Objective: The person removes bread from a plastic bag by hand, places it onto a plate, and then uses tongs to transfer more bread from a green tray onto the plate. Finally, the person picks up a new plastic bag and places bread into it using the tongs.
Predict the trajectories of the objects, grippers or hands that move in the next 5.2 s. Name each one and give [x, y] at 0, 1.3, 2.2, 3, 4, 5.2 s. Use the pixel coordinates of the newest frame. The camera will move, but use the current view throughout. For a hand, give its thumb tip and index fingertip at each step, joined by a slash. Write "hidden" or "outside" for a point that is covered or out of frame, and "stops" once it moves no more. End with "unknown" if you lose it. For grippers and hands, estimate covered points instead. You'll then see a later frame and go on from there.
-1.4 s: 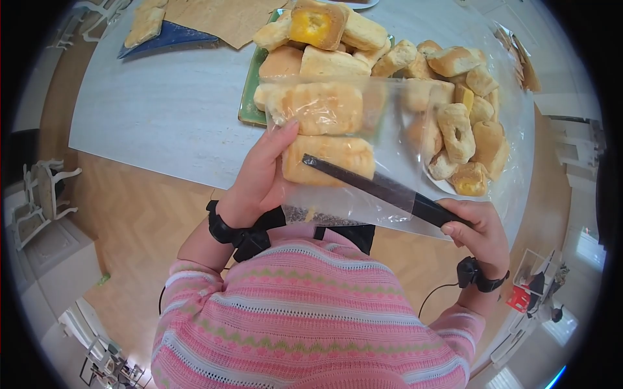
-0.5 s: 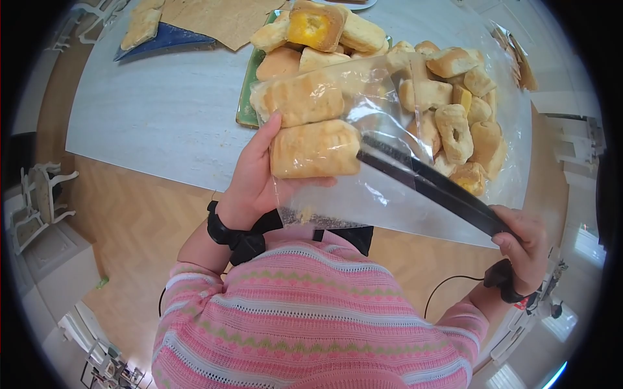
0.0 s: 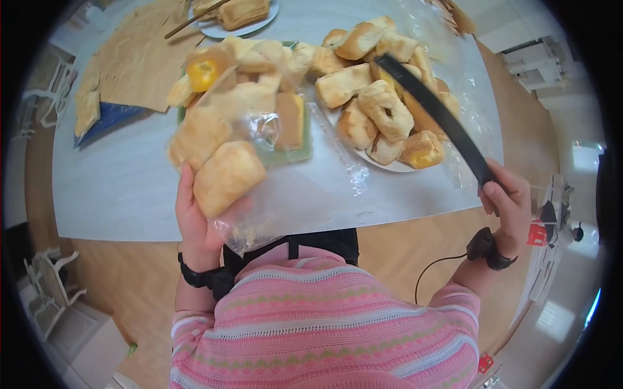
black tongs: [443, 117] [417, 87] [434, 115] [410, 108] [430, 99] [390, 147]
clear plastic bag with bread rolls: [258, 160] [253, 157] [248, 158] [236, 164] [233, 162] [256, 133]
oblong golden bread roll: [397, 47] [397, 47] [397, 47] [397, 47] [411, 50] [333, 120]
left hand: [182, 166]/[221, 145] [184, 160]/[218, 144] [179, 161]/[212, 144] [170, 162]/[206, 146] [166, 163]/[202, 146] [196, 135]/[229, 118]
right hand: [487, 184]/[480, 163] [447, 155]/[453, 130] [450, 181]/[464, 160] [416, 177]/[433, 154] [441, 155]/[456, 142] [435, 206]/[429, 181]

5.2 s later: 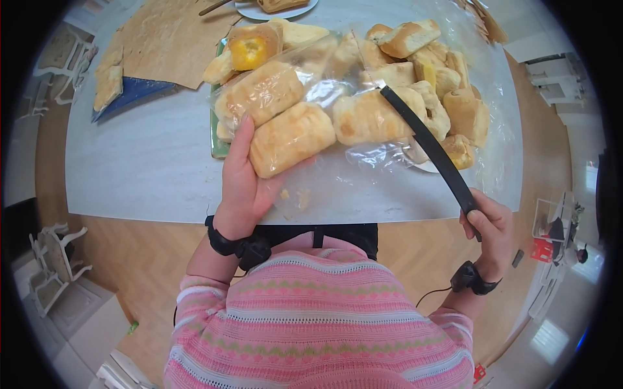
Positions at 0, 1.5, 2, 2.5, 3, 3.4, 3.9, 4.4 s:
black tongs: [434, 151] [431, 188] [424, 185] [440, 190] [448, 174] [465, 122] [510, 81] [501, 119]
clear plastic bag with bread rolls: [307, 122] [317, 132] [327, 134] [332, 136] [341, 131] [331, 107] [332, 97] [342, 96]
oblong golden bread roll: [378, 117] [370, 180] [366, 170] [365, 173] [372, 164] [379, 136] [351, 111] [334, 118]
left hand: [241, 116]/[277, 102] [246, 107]/[280, 92] [266, 107]/[293, 95] [288, 119]/[296, 90] [315, 144]/[317, 96] [306, 145]/[308, 89] [287, 132]/[308, 93] [276, 141]/[300, 103]
right hand: [472, 214]/[466, 189] [501, 198]/[489, 179] [499, 195]/[486, 172] [519, 198]/[504, 173] [527, 187]/[512, 163] [536, 173]/[523, 146] [533, 151]/[524, 123] [500, 158]/[505, 147]

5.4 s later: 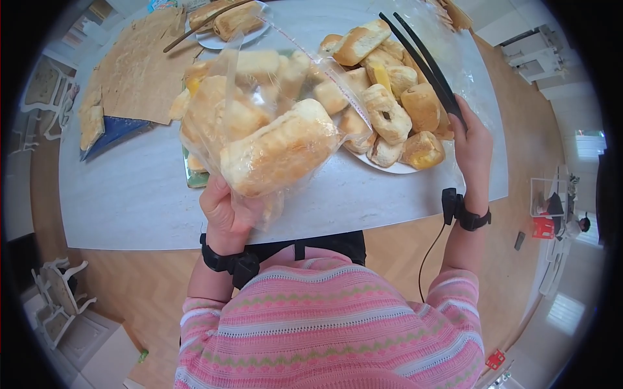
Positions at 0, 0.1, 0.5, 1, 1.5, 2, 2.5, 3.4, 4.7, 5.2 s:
black tongs: [428, 66] [429, 65] [443, 53] [327, 88] [274, 79] [276, 99] [275, 97] [278, 87] stops
clear plastic bag with bread rolls: [268, 122] [267, 122] [268, 121] [212, 133] [199, 141] [200, 138] [201, 139] [208, 138] [154, 183] [195, 214]
oblong golden bread roll: [279, 148] [281, 148] [281, 149] [215, 165] [205, 171] [210, 165] [213, 166] [218, 166] [185, 210] [224, 220]
left hand: [216, 178]/[237, 140] [216, 178]/[238, 138] [217, 180]/[238, 140] [169, 209]/[182, 168] [161, 211]/[172, 169] [162, 204]/[176, 163] [162, 205]/[178, 165] [170, 201]/[186, 165] [145, 211]/[142, 164] [191, 238]/[175, 202]
right hand: [455, 117]/[459, 97] [456, 116]/[459, 96] [465, 114]/[469, 96] [360, 154]/[366, 112] [275, 144]/[290, 98] [271, 144]/[291, 99] [264, 121]/[285, 85] [270, 118]/[290, 90] [166, 167]/[159, 164] [219, 205]/[221, 205]

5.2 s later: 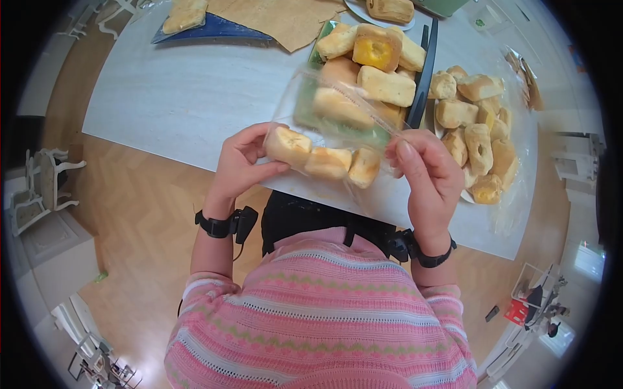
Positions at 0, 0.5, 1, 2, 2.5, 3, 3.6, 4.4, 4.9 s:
clear plastic bag with bread rolls: [329, 146] [348, 163] [356, 165] [361, 168] [355, 167] [347, 175] outside outside outside
oblong golden bread roll: [364, 166] [377, 166] [390, 176] [393, 176] [393, 176] [377, 182] outside outside hidden
left hand: [285, 171]/[283, 126] [298, 147]/[315, 145] [301, 140]/[328, 151] [295, 143]/[301, 149] [329, 153]/[309, 152] [310, 157]/[305, 155] outside outside [209, 89]/[186, 53]
right hand: [401, 149]/[394, 150] [436, 165]/[434, 164] [414, 184]/[424, 159] [435, 189]/[433, 188] [419, 185]/[432, 152] [404, 191]/[412, 188] [419, 167]/[418, 159] [436, 185]/[435, 179] [462, 215]/[461, 210]

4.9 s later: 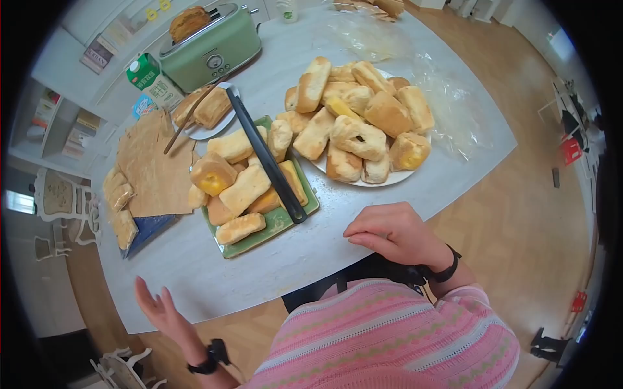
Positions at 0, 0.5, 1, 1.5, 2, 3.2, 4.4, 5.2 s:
empty clear plastic bag: [450, 109] [450, 109] [452, 109] [482, 71] [248, 215] [243, 284] [215, 264] [227, 252]
left hand: [162, 290]/[137, 281] [214, 284]/[191, 273] [228, 273]/[210, 258] [242, 268]/[237, 254] [259, 264]/[252, 227] [240, 305]/[189, 289] [193, 285]/[200, 270] [192, 284]/[196, 269]
right hand: [357, 239]/[353, 235] [465, 132]/[470, 123] [469, 138]/[469, 137] [497, 126]/[496, 117] [317, 277]/[305, 269] [257, 291]/[258, 289] [246, 268]/[236, 260] [271, 186]/[283, 181]

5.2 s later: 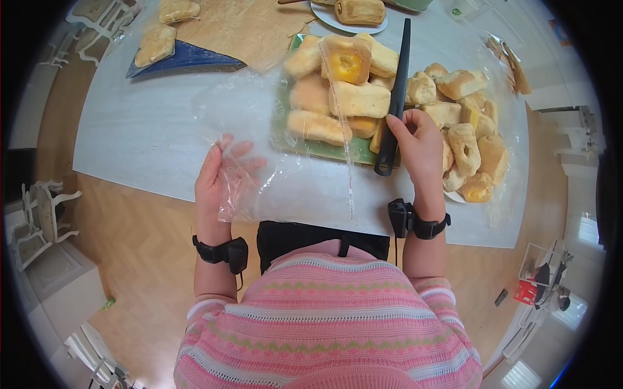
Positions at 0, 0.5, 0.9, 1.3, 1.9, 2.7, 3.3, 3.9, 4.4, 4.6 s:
black tongs: [397, 97] [435, 131] [408, 197] [406, 189] [422, 182] [413, 171] [409, 169] [422, 158] [424, 167] [420, 159]
empty clear plastic bag: [277, 141] [277, 136] [273, 132] [277, 132] [282, 133] [282, 133] [284, 138] [293, 141] stops
pale rectangular bread: [360, 100] [360, 100] [360, 100] [360, 99] [369, 102] [366, 102] [364, 108] [386, 110] [381, 109] [379, 109]
left hand: [210, 150]/[228, 136] [213, 150]/[230, 135] [209, 151]/[224, 135] [211, 154]/[225, 138] [217, 152]/[233, 136] [220, 151]/[236, 136] [220, 150]/[237, 135] [227, 154]/[245, 139] stops
right hand: [391, 120]/[400, 126] [443, 172]/[441, 155] [436, 246]/[417, 213] [424, 227]/[408, 203] [428, 226]/[426, 195] [424, 218]/[425, 186] [424, 212]/[423, 185] [429, 202]/[428, 176] [438, 208]/[435, 182] [440, 198]/[435, 172]

